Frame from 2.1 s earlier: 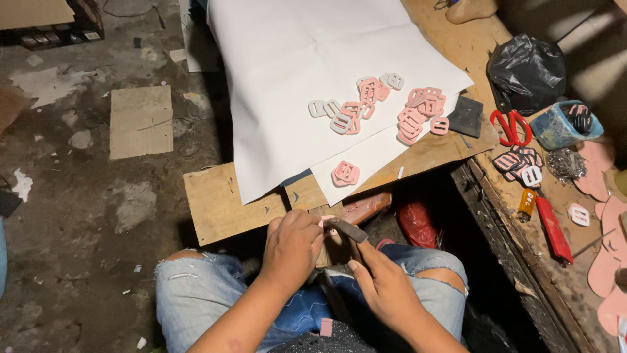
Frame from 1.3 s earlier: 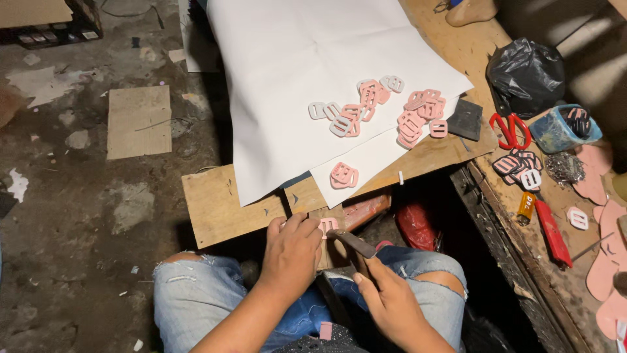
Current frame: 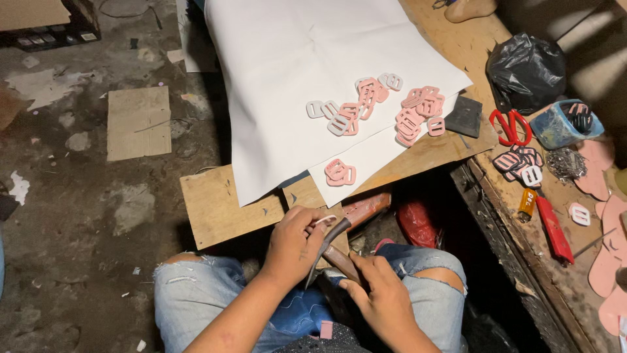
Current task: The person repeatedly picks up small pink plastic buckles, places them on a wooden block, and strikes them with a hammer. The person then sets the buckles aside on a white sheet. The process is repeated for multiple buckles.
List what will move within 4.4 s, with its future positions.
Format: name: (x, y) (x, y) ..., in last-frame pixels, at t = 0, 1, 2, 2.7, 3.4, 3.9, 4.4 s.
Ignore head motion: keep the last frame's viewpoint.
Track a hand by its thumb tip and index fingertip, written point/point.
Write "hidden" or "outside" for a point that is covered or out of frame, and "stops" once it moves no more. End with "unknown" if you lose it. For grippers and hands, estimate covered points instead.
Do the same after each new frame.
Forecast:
hammer with wooden handle: (343, 263) (341, 266) (351, 260) (360, 247) (356, 238) (374, 245) (365, 252)
pink plastic buckle: (337, 171) (334, 175) (316, 230) (320, 234) (326, 218) (332, 218) (332, 221)
left hand: (322, 227)/(323, 219) (326, 179)/(327, 165) (313, 233)/(309, 237) (316, 233)/(310, 232) (328, 229)/(317, 220) (328, 232)/(326, 222) (323, 230)/(323, 212)
right hand: (344, 284)/(353, 253) (342, 247)/(356, 223) (350, 276)/(348, 245) (361, 266)/(362, 239) (359, 256)/(359, 234) (373, 264)/(375, 234) (366, 271)/(369, 239)

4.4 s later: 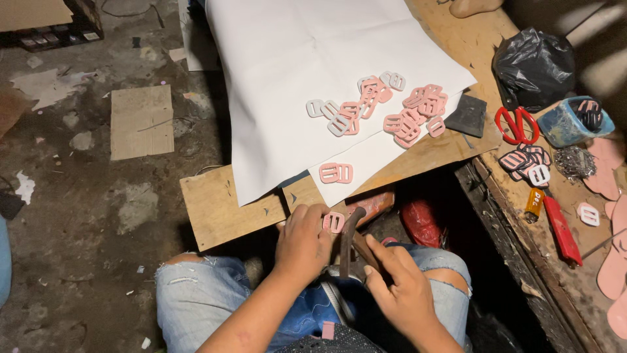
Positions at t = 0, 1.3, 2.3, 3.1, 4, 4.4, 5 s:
hammer with wooden handle: (366, 253) (368, 257) (367, 250) (366, 250) (361, 257) (349, 257) (349, 257)
pink plastic buckle: (329, 173) (326, 215) (334, 221) (335, 220) (332, 220) (352, 216) hidden
pink plastic buckle: (344, 174) (344, 174) (344, 174) (344, 174) (344, 174) (344, 174) (334, 189)
left hand: (324, 231)/(325, 212) (315, 214)/(317, 206) (326, 229)/(323, 226) (335, 236)/(333, 221) (329, 226)/(328, 212) (346, 215)/(342, 213) (335, 204)/(330, 190)
right hand: (368, 272)/(370, 240) (368, 274)/(375, 249) (364, 265)/(364, 235) (369, 264)/(369, 241) (361, 272)/(365, 241) (361, 227)/(364, 210) (348, 274)/(361, 239)

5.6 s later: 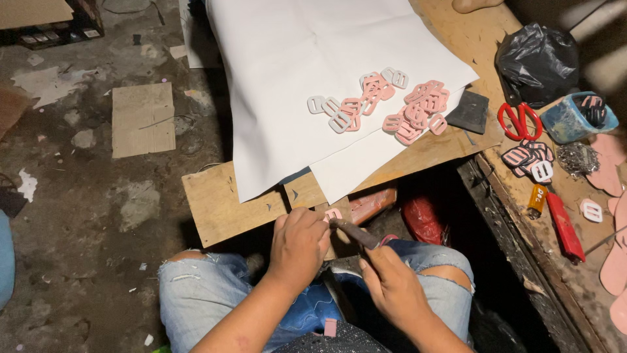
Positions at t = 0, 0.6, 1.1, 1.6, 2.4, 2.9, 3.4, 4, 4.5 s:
hammer with wooden handle: (362, 249) (369, 242) (372, 248) (369, 255) (355, 259) (355, 259) (355, 259) (351, 255) (379, 247)
pink plastic buckle: (332, 216) (333, 218) (332, 220) (334, 219) (410, 127) hidden hidden hidden hidden
pink plastic buckle: hidden hidden hidden hidden hidden (376, 90) (338, 169) (324, 215) (334, 213)
left hand: (327, 232)/(327, 228) (328, 234)/(328, 228) (323, 233)/(320, 226) (334, 234)/(333, 221) (342, 192)/(336, 180) (339, 186)/(330, 184) (322, 180)/(320, 161) (320, 212)/(320, 207) (329, 220)/(324, 218)
right hand: (365, 265)/(365, 240) (373, 261)/(374, 233) (366, 262)/(366, 236) (373, 279)/(375, 247) (415, 132)/(419, 126) (378, 98)/(386, 95) (349, 171)/(352, 180) (352, 282)/(362, 244) (377, 265)/(376, 238)

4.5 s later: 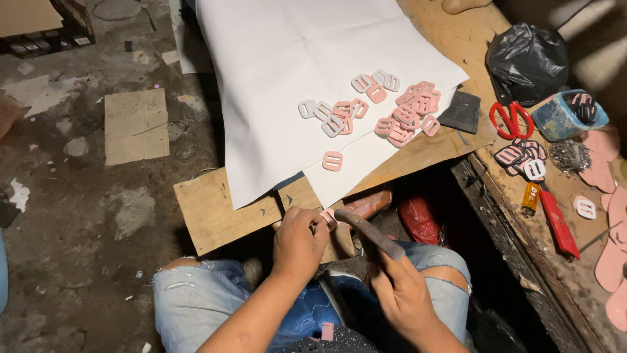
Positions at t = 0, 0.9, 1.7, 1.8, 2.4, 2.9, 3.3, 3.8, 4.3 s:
hammer with wooden handle: (373, 250) (357, 238) (362, 243) (357, 240) (353, 258) (353, 258) (353, 258) (354, 254) (377, 259)
pink plastic buckle: (328, 217) (327, 216) (328, 225) (325, 223) (358, 201) (397, 131) hidden hidden hidden
pink plastic buckle: (332, 161) (332, 161) (332, 161) (332, 161) (332, 161) (341, 170) (382, 132) stops
pink buckle with white back: (333, 126) (333, 126) (333, 126) (333, 126) (333, 126) (333, 126) (334, 128) (332, 176) (334, 223)
left hand: (323, 224)/(318, 222) (330, 231)/(323, 221) (330, 235)/(317, 210) (328, 233)/(316, 213) (346, 210)/(340, 190) (338, 171)/(340, 167) (334, 150)/(334, 133) (322, 180)/(322, 171) (325, 226)/(320, 222)
right hand: (372, 268)/(370, 241) (360, 257)/(361, 227) (362, 263)/(361, 232) (363, 265)/(362, 232) (366, 197)/(365, 190) (358, 169)/(359, 156) (384, 148)/(393, 138) (356, 280)/(364, 250) (372, 272)/(375, 246)

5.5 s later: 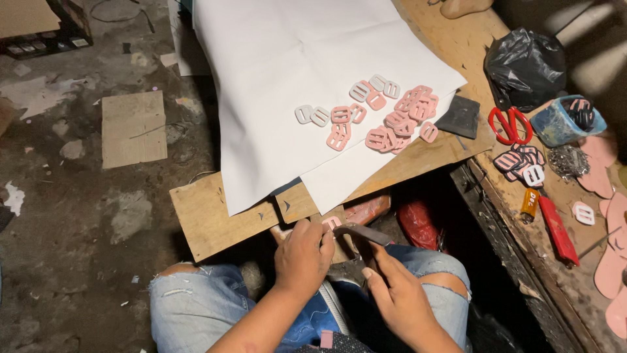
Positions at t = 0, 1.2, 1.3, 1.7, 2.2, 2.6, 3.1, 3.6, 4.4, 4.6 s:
hammer with wooden handle: (366, 251) (415, 230) (414, 232) (407, 243) (365, 253) (365, 252) (371, 248) (364, 250) (347, 246) (362, 250)
pink buckle with white back: (331, 225) (381, 158) (393, 140) (395, 142) hidden hidden hidden hidden hidden hidden
pink plastic buckle: hidden hidden hidden (360, 164) (330, 226) (327, 225) (331, 226) (331, 225) stops
left hand: (330, 235)/(325, 233) (366, 155)/(369, 149) (375, 142)/(378, 131) (353, 159)/(352, 155) (324, 234)/(323, 224) (326, 234)/(322, 222) (324, 232)/(320, 224) (316, 229)/(320, 222) (325, 219)/(318, 217) (326, 213)/(317, 212)
right hand: (370, 275)/(373, 248) (407, 239)/(405, 231) (406, 244)/(404, 235) (399, 257)/(401, 237) (365, 272)/(364, 252) (367, 270)/(366, 249) (366, 261)/(366, 233) (366, 271)/(367, 248) (345, 235)/(354, 214) (340, 223)/(343, 215)

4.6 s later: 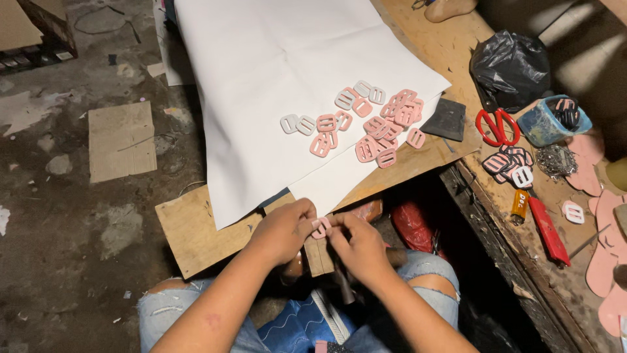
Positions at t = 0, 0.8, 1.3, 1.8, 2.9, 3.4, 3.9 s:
hammer with wooden handle: (355, 257) (339, 240) (339, 228) stops
pink plastic buckle: (321, 227) (337, 190) (395, 117) hidden hidden hidden hidden
pink buckle with white back: (376, 95) (376, 95) (376, 95) (376, 95) (376, 95) (364, 124) (350, 155)
pink buckle with white back: (363, 88) (363, 88) (363, 88) (363, 88) (363, 88) (357, 120) (349, 155)
pile of pink buckles: (390, 126) (390, 126) (390, 126) (399, 113) (407, 100) stops
left hand: (317, 221)/(308, 220) (327, 267)/(319, 245) (323, 228)/(307, 233) stops
right hand: (331, 230)/(334, 222) (345, 202)/(349, 199) (402, 124)/(405, 124) (361, 145)/(371, 125) (411, 112)/(415, 113) (375, 107)/(352, 90) (354, 168)/(357, 153)

